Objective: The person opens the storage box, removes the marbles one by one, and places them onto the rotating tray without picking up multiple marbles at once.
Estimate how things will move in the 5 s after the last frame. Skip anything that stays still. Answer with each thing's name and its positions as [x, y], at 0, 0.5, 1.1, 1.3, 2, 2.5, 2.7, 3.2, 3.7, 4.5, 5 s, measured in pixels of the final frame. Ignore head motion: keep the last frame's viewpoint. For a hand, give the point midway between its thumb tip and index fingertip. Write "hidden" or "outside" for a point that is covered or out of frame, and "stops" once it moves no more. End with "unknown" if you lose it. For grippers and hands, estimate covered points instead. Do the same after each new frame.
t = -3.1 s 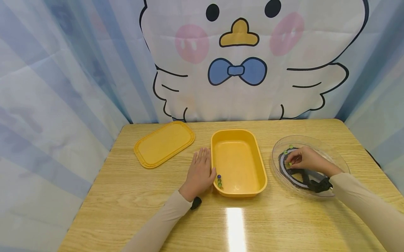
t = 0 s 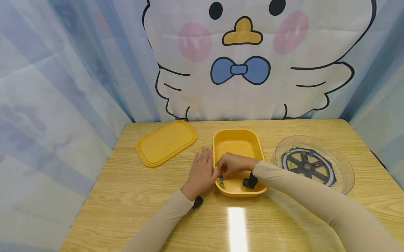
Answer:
blue marble: [222, 176] [222, 175] [227, 164] [231, 160] [265, 147] [282, 150] [282, 154] [282, 160] stops
right hand: [222, 176] [222, 175] [227, 164] [232, 161] [266, 149] [281, 152] [282, 155] [282, 161] [283, 160] [274, 136] [239, 151]

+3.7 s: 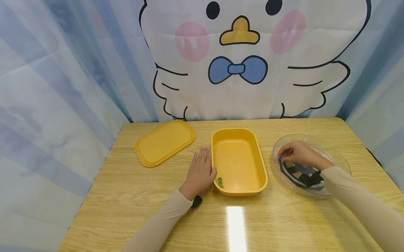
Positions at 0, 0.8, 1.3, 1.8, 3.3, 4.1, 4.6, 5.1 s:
green marble: [220, 180] [220, 180] [220, 180] [220, 180] [220, 179] [219, 167] [233, 156] [272, 151]
right hand: [281, 158] [271, 135] [237, 150] [222, 167] [221, 179] [221, 166] [234, 157] [270, 152]

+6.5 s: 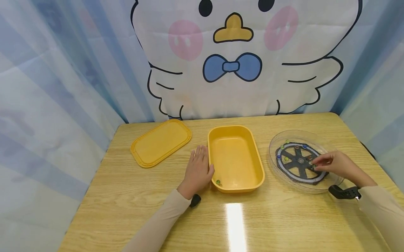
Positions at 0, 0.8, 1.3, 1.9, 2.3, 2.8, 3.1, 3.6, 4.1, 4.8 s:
right hand: [312, 166] [311, 168] [317, 156] [270, 140] [235, 155] [220, 170] [218, 176] [219, 181] [219, 183] [218, 177]

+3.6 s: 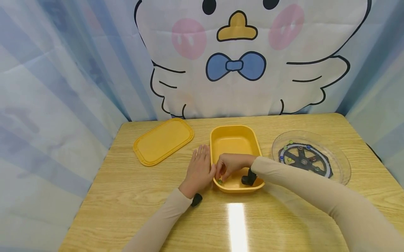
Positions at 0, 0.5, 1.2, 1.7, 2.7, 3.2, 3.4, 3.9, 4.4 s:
green marble: [220, 181] [221, 182] [219, 176] [224, 165] [270, 143] [292, 154] [296, 160] [299, 166] [299, 166]
right hand: [221, 181] [221, 183] [220, 177] [225, 165] [269, 145] [292, 155] [295, 161] [299, 167] [300, 168]

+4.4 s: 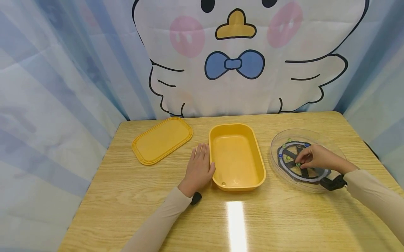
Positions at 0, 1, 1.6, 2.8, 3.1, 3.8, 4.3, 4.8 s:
clear amber marble: [223, 184] [223, 184] [223, 184] [223, 184] [223, 183] [224, 174] [238, 150] [280, 133]
right hand: [298, 166] [288, 147] [243, 157] [225, 185] [225, 185] [225, 173] [239, 152] [279, 136]

